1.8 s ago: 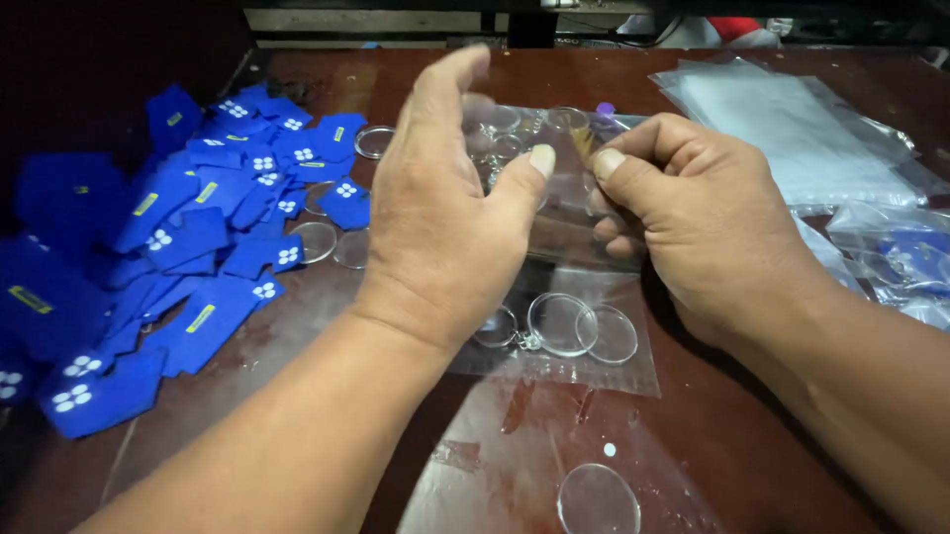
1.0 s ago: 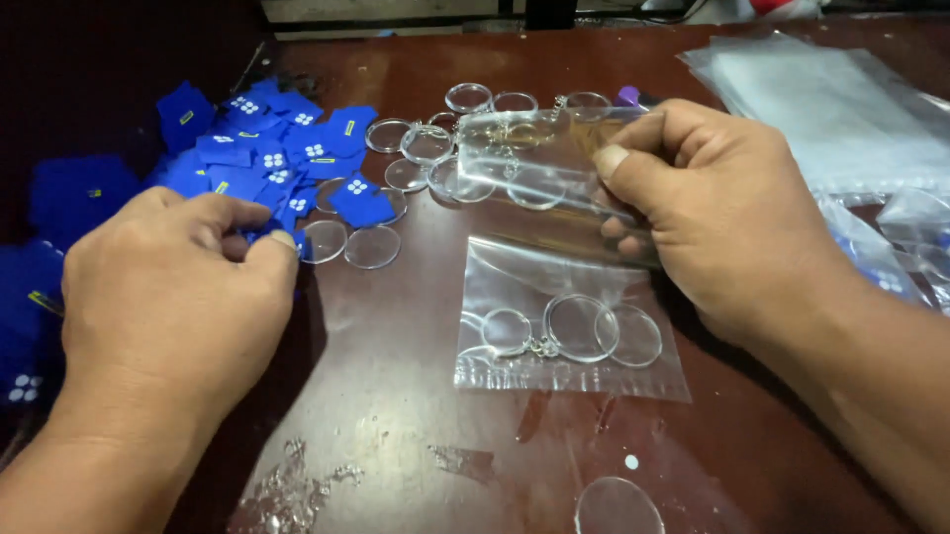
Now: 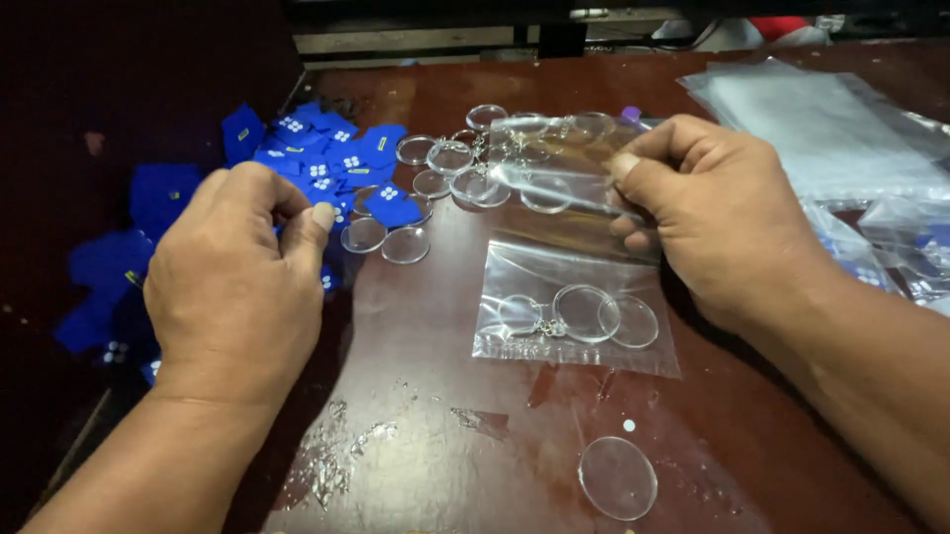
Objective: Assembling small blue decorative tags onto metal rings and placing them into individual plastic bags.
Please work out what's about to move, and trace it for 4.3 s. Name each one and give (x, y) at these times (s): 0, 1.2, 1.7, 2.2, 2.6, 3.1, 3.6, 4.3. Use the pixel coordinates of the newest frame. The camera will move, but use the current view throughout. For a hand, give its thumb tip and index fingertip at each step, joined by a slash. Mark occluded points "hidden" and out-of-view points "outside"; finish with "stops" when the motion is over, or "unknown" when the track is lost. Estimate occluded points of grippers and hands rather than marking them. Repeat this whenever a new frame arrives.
empty clear plastic bag: (564, 181) (567, 186) (570, 189) (576, 193) (579, 196) (572, 210) (567, 214) (560, 224)
small blue tag with white dots: (282, 221) (510, 165) (544, 190) (562, 139) (561, 160) (574, 175) (575, 174) (574, 191)
left hand: (321, 214)/(297, 228) (492, 171)/(483, 186) (527, 193)/(530, 191) (545, 143)/(533, 164) (543, 168)/(535, 185) (559, 181)/(549, 200) (557, 181)/(545, 200) (558, 201)/(572, 196)
right hand: (612, 162)/(625, 178) (619, 164)/(624, 179) (613, 174)/(619, 184) (615, 173)/(614, 176) (619, 175)/(626, 181) (610, 179)/(592, 141) (609, 190)/(596, 122) (591, 202)/(592, 195)

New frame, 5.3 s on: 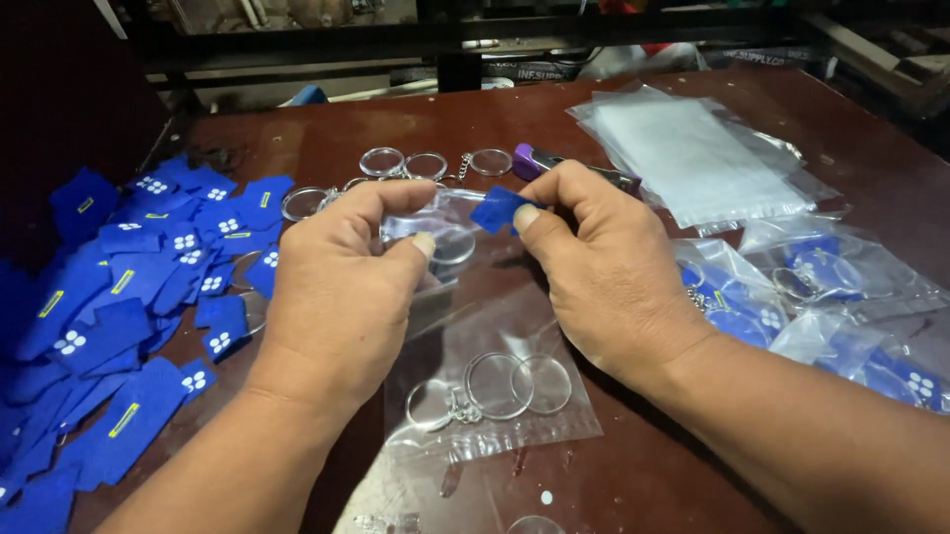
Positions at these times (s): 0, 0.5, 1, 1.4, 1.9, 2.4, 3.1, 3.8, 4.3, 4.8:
empty clear plastic bag: (457, 249) (454, 260) (472, 266) (476, 266) (476, 264) (477, 266) (466, 254) stops
left hand: (426, 243)/(440, 194) (434, 234)/(417, 142) (420, 223)/(407, 171) (432, 223)/(411, 169) (419, 216)/(428, 206) (431, 204)/(439, 218) (437, 213)/(442, 228) (430, 213)/(439, 228) (429, 213)/(438, 235) (434, 216)/(437, 236)

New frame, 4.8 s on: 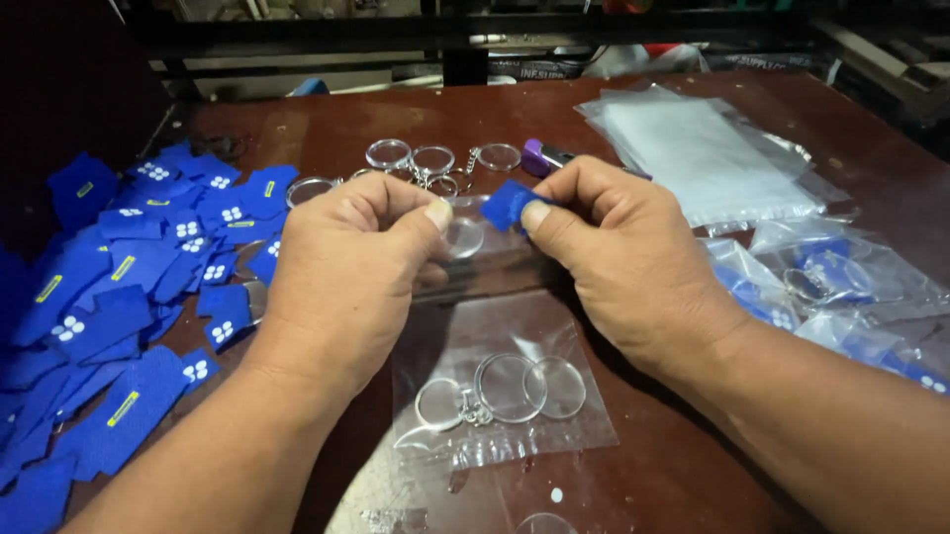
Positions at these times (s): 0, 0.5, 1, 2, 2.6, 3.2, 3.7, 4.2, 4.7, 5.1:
empty clear plastic bag: (475, 252) (479, 249) (480, 248) (477, 250) (480, 249) (489, 242) (490, 246) (485, 248) (502, 256) (497, 248)
small blue tag with white dots: (509, 205) (519, 192) (527, 189) (524, 195) (524, 196) (534, 140) (511, 153) (522, 167) (541, 156) (536, 157)
left hand: (444, 207)/(446, 228) (439, 209)/(444, 224) (438, 200)/(440, 213) (435, 205)/(438, 223) (435, 203)/(440, 219) (440, 207)/(443, 224) (439, 199)/(445, 216) (444, 206)/(445, 214) (462, 191)/(464, 206) (459, 211)/(466, 214)
right hand: (526, 210)/(528, 227) (535, 199)/(534, 213) (544, 198)/(541, 213) (541, 201)/(541, 216) (542, 201)/(542, 219) (548, 150)/(551, 165) (517, 167)/(527, 168) (530, 177)/(538, 185) (546, 169)/(559, 177) (542, 171)/(550, 179)

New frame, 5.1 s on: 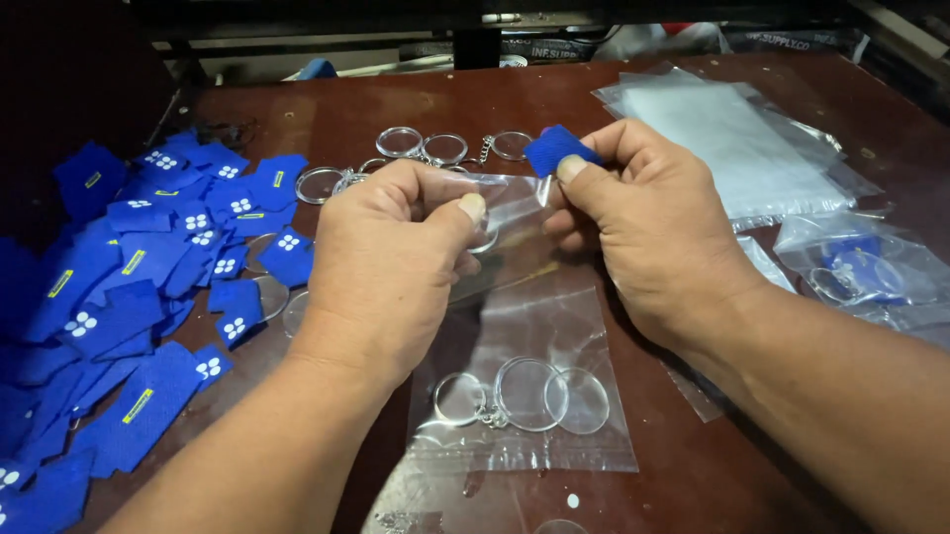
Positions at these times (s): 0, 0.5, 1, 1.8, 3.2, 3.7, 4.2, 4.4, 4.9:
small blue tag with white dots: (555, 150) (557, 146) (577, 68) (559, 115) (550, 141) (519, 150) (530, 112) (514, 160) (536, 124)
left hand: (474, 206)/(482, 210) (464, 192)/(470, 213) (461, 197)/(470, 210) (467, 202)/(477, 223) (476, 213)/(481, 224) (464, 197)/(471, 203) (474, 196)/(477, 219) (466, 186)/(473, 218) (471, 200)/(473, 213)
right hand: (560, 165)/(569, 174) (564, 158)/(575, 166) (585, 89)/(594, 88) (581, 126)/(576, 144) (566, 151)/(564, 165) (532, 160)/(529, 160) (549, 120)/(548, 126) (527, 170)/(527, 174) (548, 124)/(561, 124)

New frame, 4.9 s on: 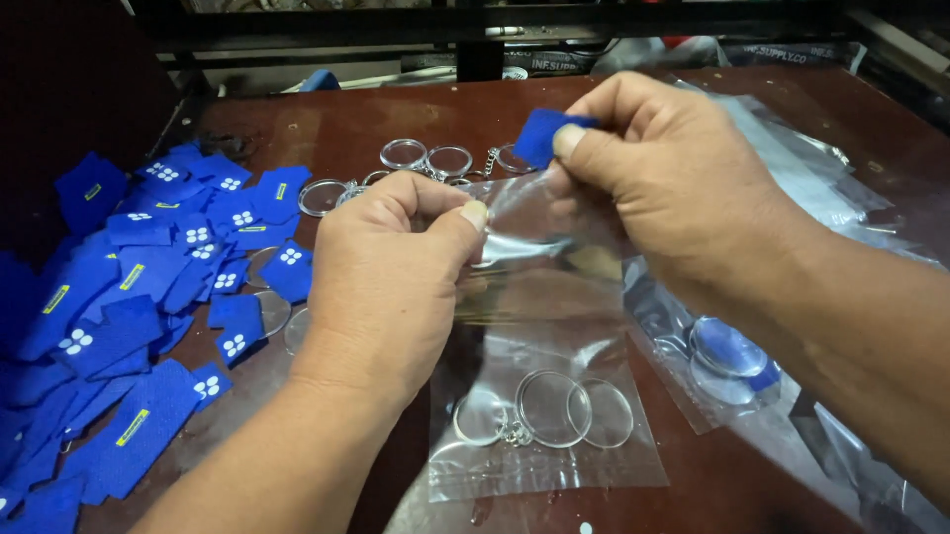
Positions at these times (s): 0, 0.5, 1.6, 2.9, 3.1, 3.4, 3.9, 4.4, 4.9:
empty clear plastic bag: (537, 255) (536, 258) (526, 262) (524, 266) (528, 264) (528, 263) (494, 249) (493, 252) (512, 260)
small blue tag with white dots: (545, 136) (530, 170) (534, 205) (535, 224) (515, 273) (515, 273) (501, 270) (513, 263) (584, 141)
left hand: (477, 213)/(480, 227) (480, 210)/(486, 227) (476, 213)/(482, 230) (469, 210)/(474, 219) (465, 211)/(470, 221) (473, 218)/(476, 233) (459, 200)/(458, 216) (458, 204)/(460, 217) (463, 211)/(464, 219)
right hand: (556, 137)/(569, 137) (530, 168)/(558, 175) (534, 182)/(530, 185) (542, 214)/(537, 200) (589, 145)/(566, 161) (579, 160)/(581, 143) (503, 273)/(514, 246) (498, 264)/(510, 254) (590, 155)/(590, 137)

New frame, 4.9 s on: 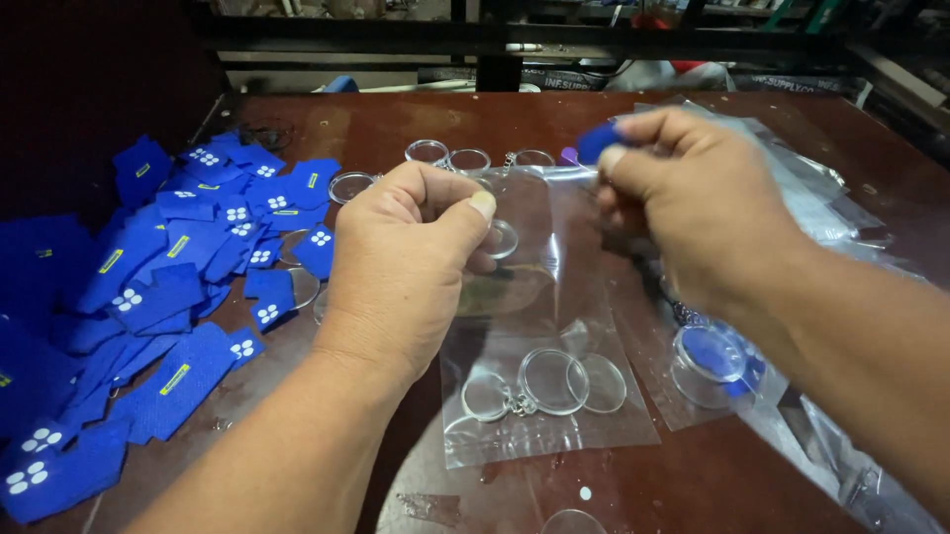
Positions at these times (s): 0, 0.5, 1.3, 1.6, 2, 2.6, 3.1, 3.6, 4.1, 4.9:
small blue tag with white dots: (598, 144) (539, 153) (574, 139) (584, 136) (578, 125) (589, 106) (575, 156) (558, 97) (540, 134) (546, 131)
right hand: (602, 159)/(603, 143) (540, 158)/(541, 165) (556, 139)/(569, 147) (564, 152)/(573, 151) (577, 128)/(577, 129) (590, 107)/(600, 109) (567, 151)/(578, 165) (559, 96)/(573, 95) (547, 138)/(546, 129) (543, 152)/(547, 136)

